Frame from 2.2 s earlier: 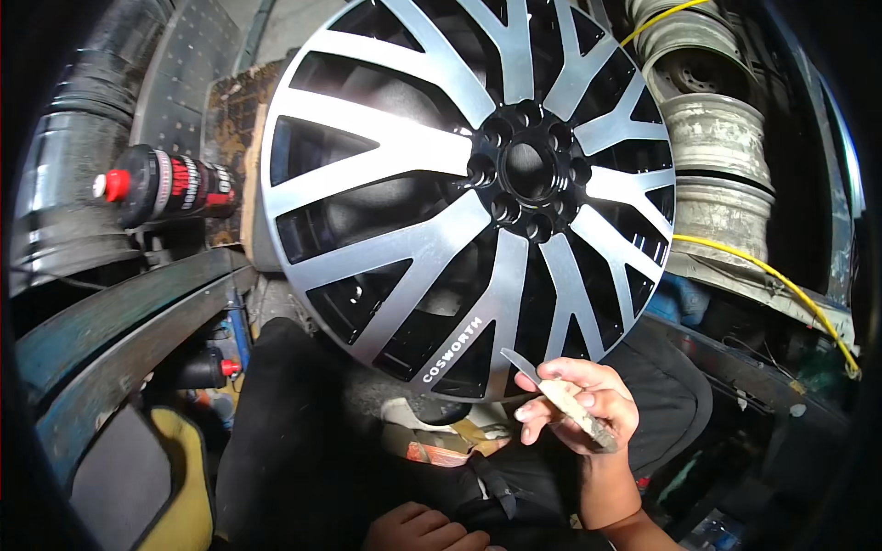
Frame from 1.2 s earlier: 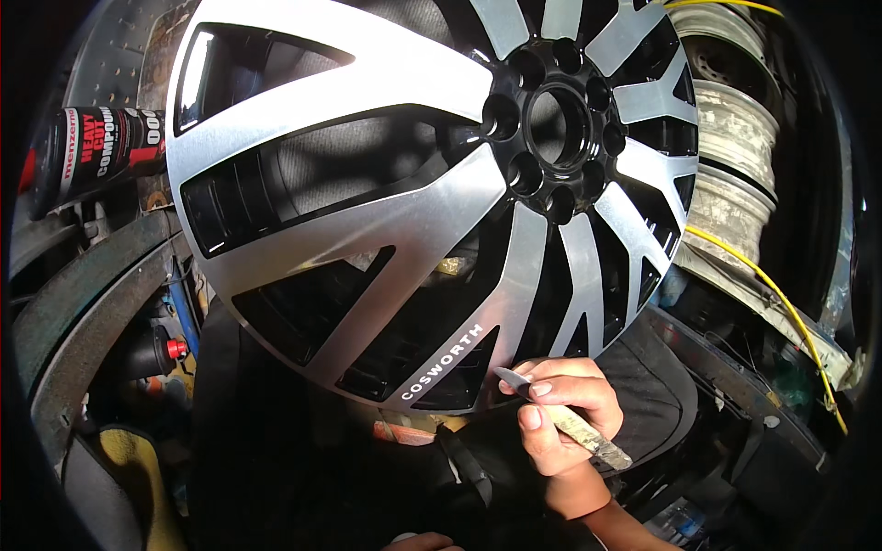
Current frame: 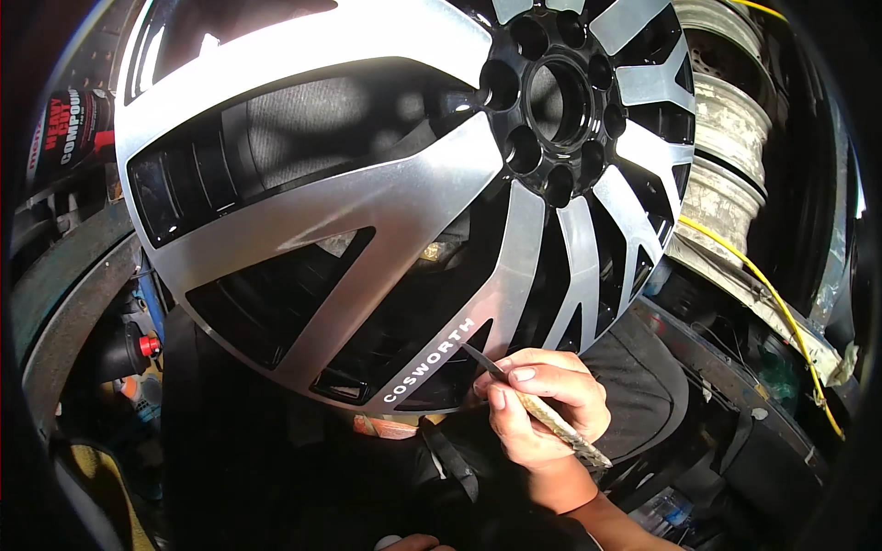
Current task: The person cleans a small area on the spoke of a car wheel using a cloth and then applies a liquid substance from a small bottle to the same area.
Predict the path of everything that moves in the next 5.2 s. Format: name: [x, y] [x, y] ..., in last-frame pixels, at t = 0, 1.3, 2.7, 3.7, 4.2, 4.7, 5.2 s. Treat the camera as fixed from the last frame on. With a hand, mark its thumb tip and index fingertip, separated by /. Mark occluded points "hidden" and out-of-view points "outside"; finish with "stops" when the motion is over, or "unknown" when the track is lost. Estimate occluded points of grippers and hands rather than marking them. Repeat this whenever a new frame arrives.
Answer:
scalpel with worn metal handle: [537, 408] [532, 406] [575, 451] [539, 416] [521, 417] stops
right hand: [479, 384]/[507, 369] [481, 381]/[513, 371] [531, 438]/[563, 410] [484, 382]/[518, 369] [471, 379]/[506, 375] stops

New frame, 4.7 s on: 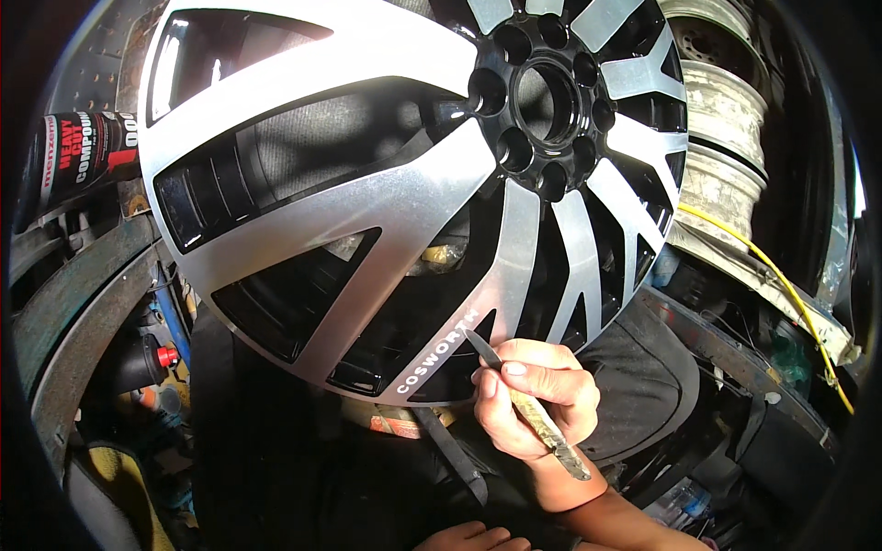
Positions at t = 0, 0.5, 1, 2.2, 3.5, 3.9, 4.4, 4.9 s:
scalpel with worn metal handle: [528, 405] [527, 404] [525, 401] hidden [525, 405] [523, 406] [568, 397] [630, 412]

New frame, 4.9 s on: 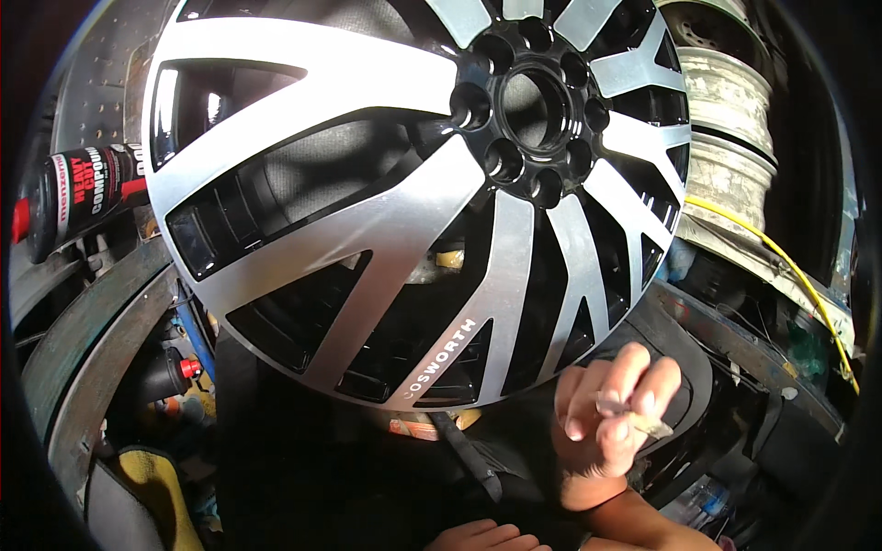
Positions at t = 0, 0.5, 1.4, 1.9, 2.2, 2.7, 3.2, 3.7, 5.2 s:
scalpel with worn metal handle: [634, 417] hidden hidden [572, 518] [648, 471] [522, 467] [665, 497] [626, 441] [637, 502]
left hand: outside outside outside outside outside outside outside outside [582, 542]/[566, 534]
right hand: [621, 436]/[642, 408] outside [649, 518]/[626, 529] [588, 526]/[599, 511] [600, 459]/[560, 452] [516, 416]/[526, 415] [588, 458]/[580, 446] [606, 428]/[576, 400] [630, 497]/[640, 494]

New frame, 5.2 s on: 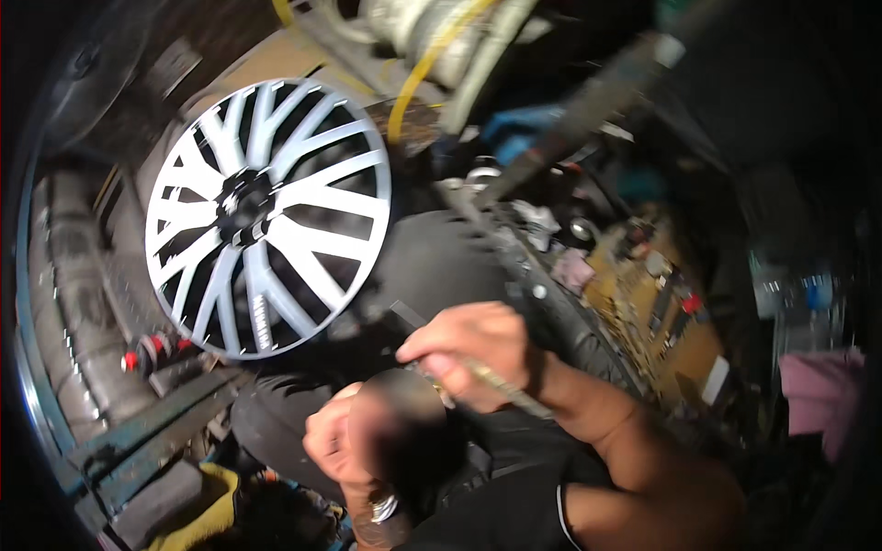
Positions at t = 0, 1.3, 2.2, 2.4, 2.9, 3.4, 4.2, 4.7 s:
white cloth: [535, 220] [535, 220] [535, 220] [535, 220] [535, 220] [516, 207] [616, 289] [541, 291]
left hand: [358, 411]/[380, 416] [461, 352]/[476, 348] [459, 359]/[479, 348] [458, 359]/[477, 350] [464, 358]/[483, 347] [470, 358]/[491, 340] [577, 313]/[580, 283] [572, 335]/[585, 296]
right hand: [430, 358]/[414, 347] [519, 335]/[522, 319] [510, 354]/[508, 340] [513, 340]/[512, 335] [542, 340]/[540, 328] [535, 206]/[537, 206] [659, 260]/[649, 258] [519, 278]/[516, 265]

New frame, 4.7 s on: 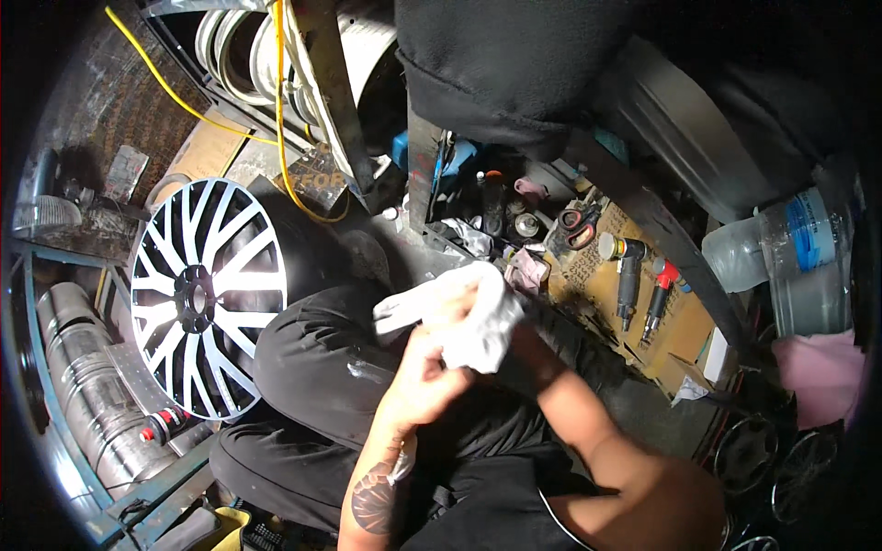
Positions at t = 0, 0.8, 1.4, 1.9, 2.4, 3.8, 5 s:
white cloth: [466, 314] [440, 292] [432, 305] [471, 313] [500, 341] [458, 339] [440, 334]
left hand: [467, 369]/[481, 322] [439, 293]/[438, 278] [415, 299]/[422, 281] [504, 362]/[498, 336] [451, 350]/[472, 306] [479, 353]/[476, 332] [449, 349]/[462, 337]
right hand: [457, 299]/[453, 286] [520, 282]/[505, 287] [507, 260]/[490, 245] [487, 309]/[477, 275] [504, 309]/[473, 299] [496, 331]/[483, 300] [491, 356]/[488, 330]

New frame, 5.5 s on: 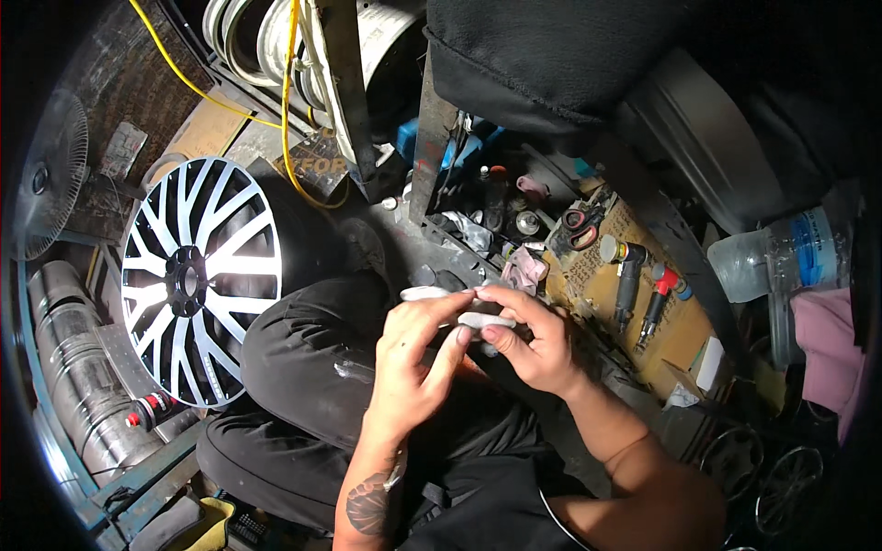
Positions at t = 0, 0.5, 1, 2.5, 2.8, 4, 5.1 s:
white cloth: [466, 317] [448, 315] [432, 322] [455, 303] [435, 307] [415, 294] [342, 348]
dark bottle with orange cap: [496, 197] [496, 197] [498, 194] [487, 257] [510, 208] hidden hidden
left hand: [458, 322]/[460, 293] [439, 304]/[454, 305] [414, 302]/[403, 289] [462, 304]/[458, 290] [445, 300]/[426, 278] [413, 316]/[404, 302] [324, 373]/[313, 365]
right hand: [488, 326]/[484, 295] [453, 320]/[453, 280] [492, 188]/[505, 180] [496, 273]/[487, 236] [526, 188]/[527, 177] [425, 337]/[429, 292] [399, 402]/[377, 394]

